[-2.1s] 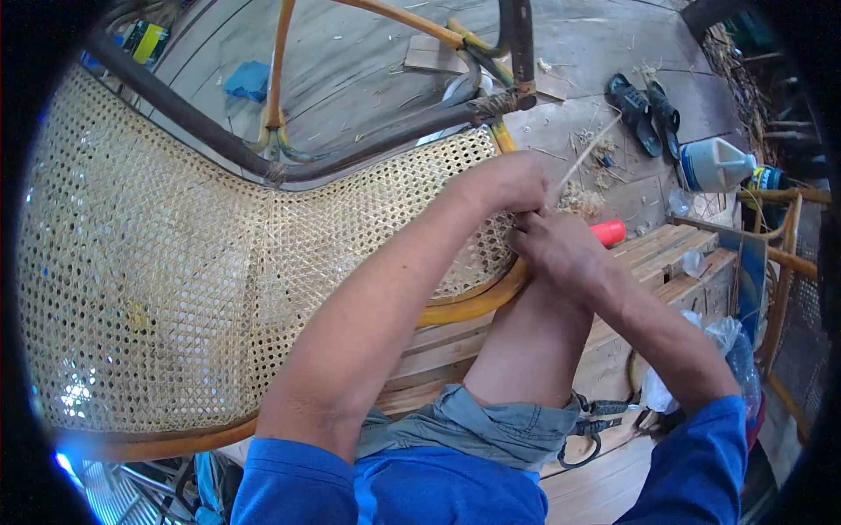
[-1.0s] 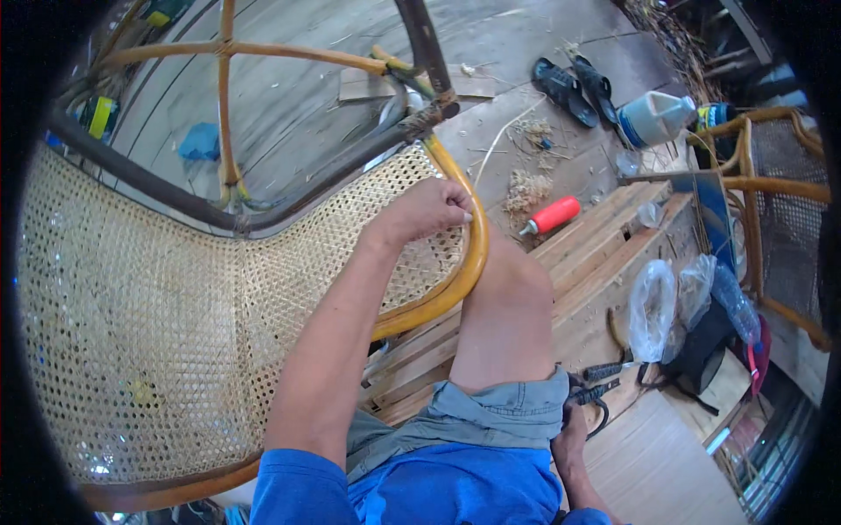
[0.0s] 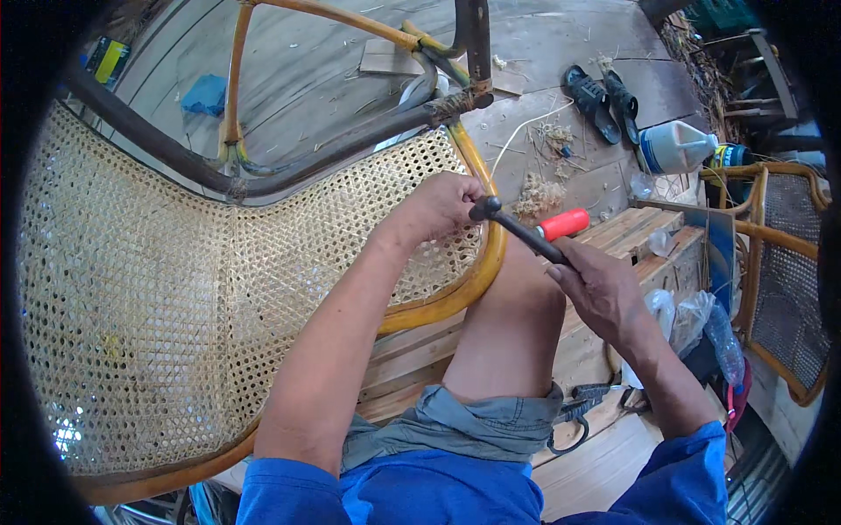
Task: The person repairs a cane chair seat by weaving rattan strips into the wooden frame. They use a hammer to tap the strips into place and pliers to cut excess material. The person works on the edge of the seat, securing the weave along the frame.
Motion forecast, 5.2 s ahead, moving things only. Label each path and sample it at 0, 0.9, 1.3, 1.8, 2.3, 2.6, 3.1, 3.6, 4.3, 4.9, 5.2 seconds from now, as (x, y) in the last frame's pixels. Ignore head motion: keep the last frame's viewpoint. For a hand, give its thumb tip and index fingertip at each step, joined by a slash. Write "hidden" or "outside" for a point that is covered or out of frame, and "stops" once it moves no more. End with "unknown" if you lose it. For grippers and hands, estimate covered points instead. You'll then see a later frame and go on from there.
rattan bench with woven cane back: (230, 230) (230, 230) (230, 230) (91, 233) (120, 190) (135, 191) (128, 169) (98, 149) (100, 122) (184, 157) (156, 174)
dark metal hammer: (530, 238) (542, 234) (590, 398) (548, 449) hidden hidden hidden hidden hidden hidden hidden
thin rattan binding strip: (514, 135) (522, 150) stops
left hand: (482, 220)/(476, 216) (477, 199)/(476, 199) (201, 322)/(209, 299) unknown
right hand: (552, 274)/(561, 259) (554, 251)/(569, 254) (580, 385)/(578, 389) (585, 211)/(573, 203) outside outside outside outside outside outside outside

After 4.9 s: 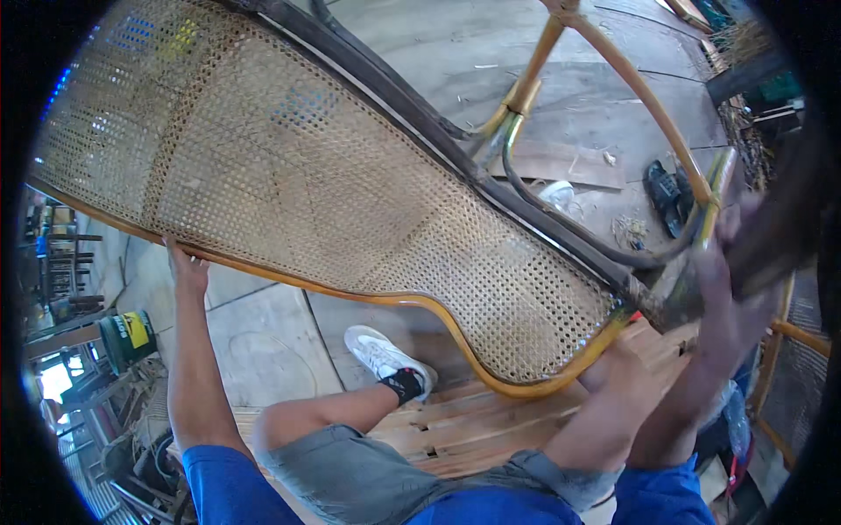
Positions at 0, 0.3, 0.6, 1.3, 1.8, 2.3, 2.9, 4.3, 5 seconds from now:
rattan bench with woven cane back: (374, 144) (336, 178) (254, 170) (178, 63) outside hidden hidden (734, 42) hidden
left hand: (165, 231)/(180, 238) (307, 278)/(302, 258) (492, 408)/(473, 378) (468, 365)/(494, 354) (473, 335)/(496, 331) (459, 295)/(489, 302) (450, 297)/(492, 312) (456, 329)/(485, 344) (502, 336)/(500, 367)
right hand: (703, 241)/(739, 195) (646, 158)/(710, 115) (589, 115)/(679, 70) (641, 284)/(723, 229) (737, 254)/(779, 232) (762, 126)/(786, 132) unknown

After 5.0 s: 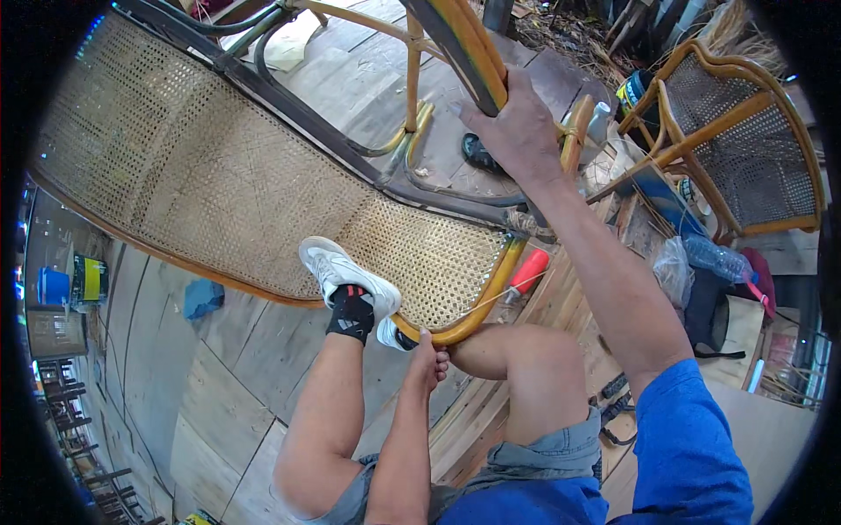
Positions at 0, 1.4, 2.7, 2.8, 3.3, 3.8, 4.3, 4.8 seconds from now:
rattan bench with woven cane back: (269, 125) (335, 76) stops
black-handled cutting pliers: (614, 420) (614, 420) (604, 454) (619, 429) (587, 281) (631, 338) (597, 459) hidden
thin rattan binding strip: (486, 302) (528, 284) hidden hidden hidden (512, 280) stops
long thin rattan strand: hidden hidden (626, 157) (638, 155) (658, 92) (415, 301) (238, 440) (262, 483)
left hand: (422, 328)/(441, 348) (511, 304)/(506, 290) (611, 175)/(611, 172) (619, 176)/(618, 174) (607, 170)/(604, 166) (505, 240)/(505, 223) (216, 433)/(212, 422) (274, 492)/(273, 487)
right hand: (454, 106)/(497, 81) (628, 419)/(632, 414) (604, 465)/(600, 445) (608, 442)/(604, 419) (573, 290)/(585, 280) (613, 346)/(621, 334) (583, 466)/(603, 451) (640, 330)/(642, 319)

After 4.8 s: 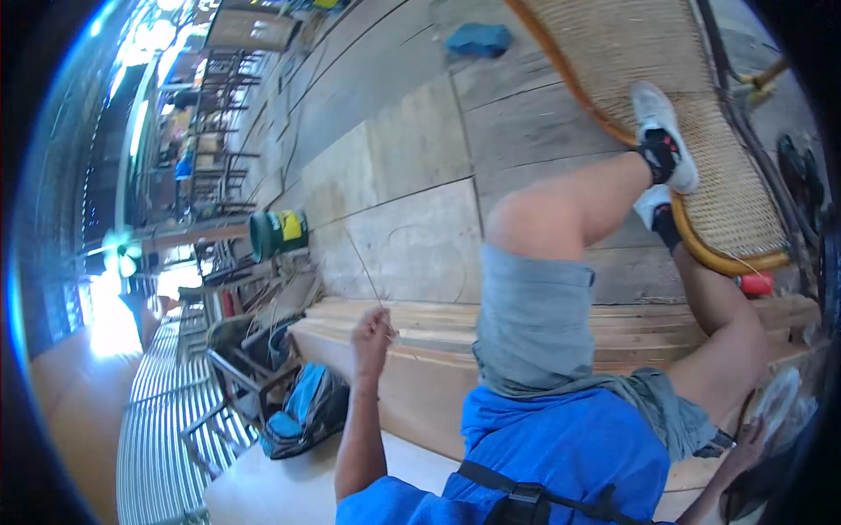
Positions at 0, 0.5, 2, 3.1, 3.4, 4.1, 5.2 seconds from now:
thin rattan binding strip: (724, 278) (724, 278) (724, 278) (724, 278) (724, 278) (724, 278) (732, 295)
long thin rattan strand: (378, 302) (412, 406) hidden hidden hidden hidden hidden
small nails: hidden hidden (731, 436) (748, 358) (739, 362) (735, 349) (738, 307)
left hand: (384, 316)/(386, 311) (434, 435)/(435, 436) (703, 408)/(716, 404) (747, 341)/(756, 336) (743, 328)/(750, 339) (741, 333)/(752, 332) (719, 279)/(723, 275)
right hand: (755, 426)/(762, 419) (768, 371)/(773, 360) (730, 443)/(733, 442) (754, 368)/(751, 363) (759, 363)/(754, 358) (738, 355)/(746, 344) (739, 307)/(740, 301)

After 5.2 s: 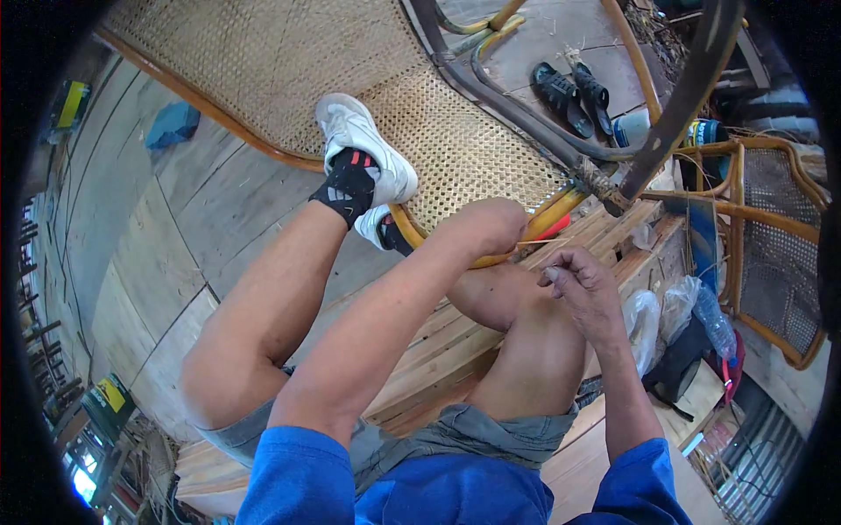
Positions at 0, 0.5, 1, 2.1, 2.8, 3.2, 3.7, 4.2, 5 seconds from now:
thin rattan binding strip: (532, 243) (541, 212) (565, 201) (569, 212) (572, 200) (564, 205) (530, 220) (490, 245) (484, 250)
left hand: (506, 247)/(508, 239) (509, 227)/(513, 221) (512, 217)/(515, 212) (526, 228)/(529, 221) (531, 226)/(536, 221) (529, 221)/(529, 218) (463, 228)/(461, 226) (474, 248)/(471, 242) (468, 253)/(468, 248)
right hand: (551, 271)/(547, 264) (502, 249)/(500, 241) (509, 248)/(499, 236) (501, 244)/(501, 233) (502, 244)/(505, 222) (503, 251)/(502, 240) (495, 239)/(493, 236) (514, 243)/(512, 239) (501, 262)/(497, 258)

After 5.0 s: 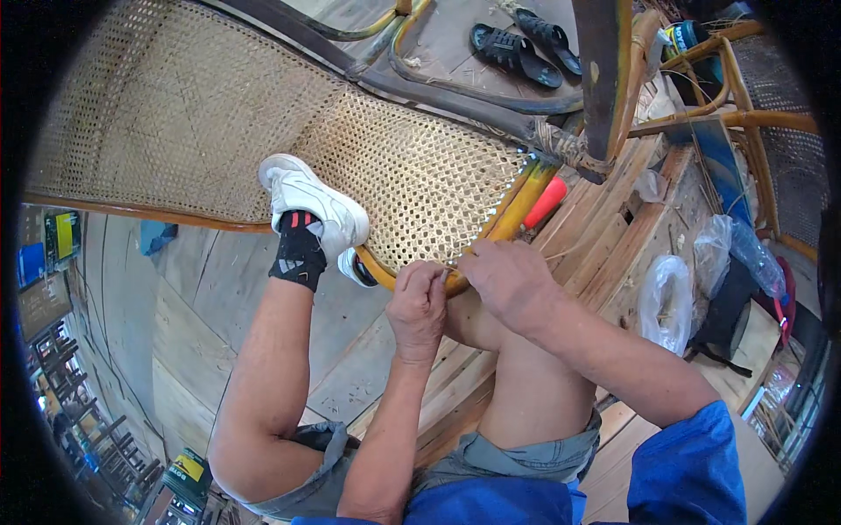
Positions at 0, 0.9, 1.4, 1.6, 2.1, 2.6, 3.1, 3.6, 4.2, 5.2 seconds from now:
dark metal hammer: hidden (619, 432) (594, 432) (633, 416) (486, 269) (491, 265) (495, 260) (628, 388) (579, 416) (579, 416)
thin rattan binding strip: (457, 266) (454, 255) (459, 252) (458, 254) (469, 245) (475, 241) (476, 237) hidden hidden hidden
left hand: (441, 276)/(438, 271) (430, 264)/(424, 263) (428, 267)/(422, 257) (416, 277)/(409, 267) (398, 290)/(400, 292) (398, 298)/(403, 307) (388, 288)/(395, 300) (385, 307)/(434, 269) (443, 316)/(441, 287) (496, 380)/(498, 342)
right hand: (476, 278)/(473, 273) (631, 325)/(633, 310) (598, 420)/(603, 409) (661, 380)/(656, 364) (530, 282)/(543, 263) (532, 279)/(546, 264) (534, 272)/(544, 256) (622, 391)/(621, 390) (625, 399)/(622, 398) (587, 454)/(596, 443)

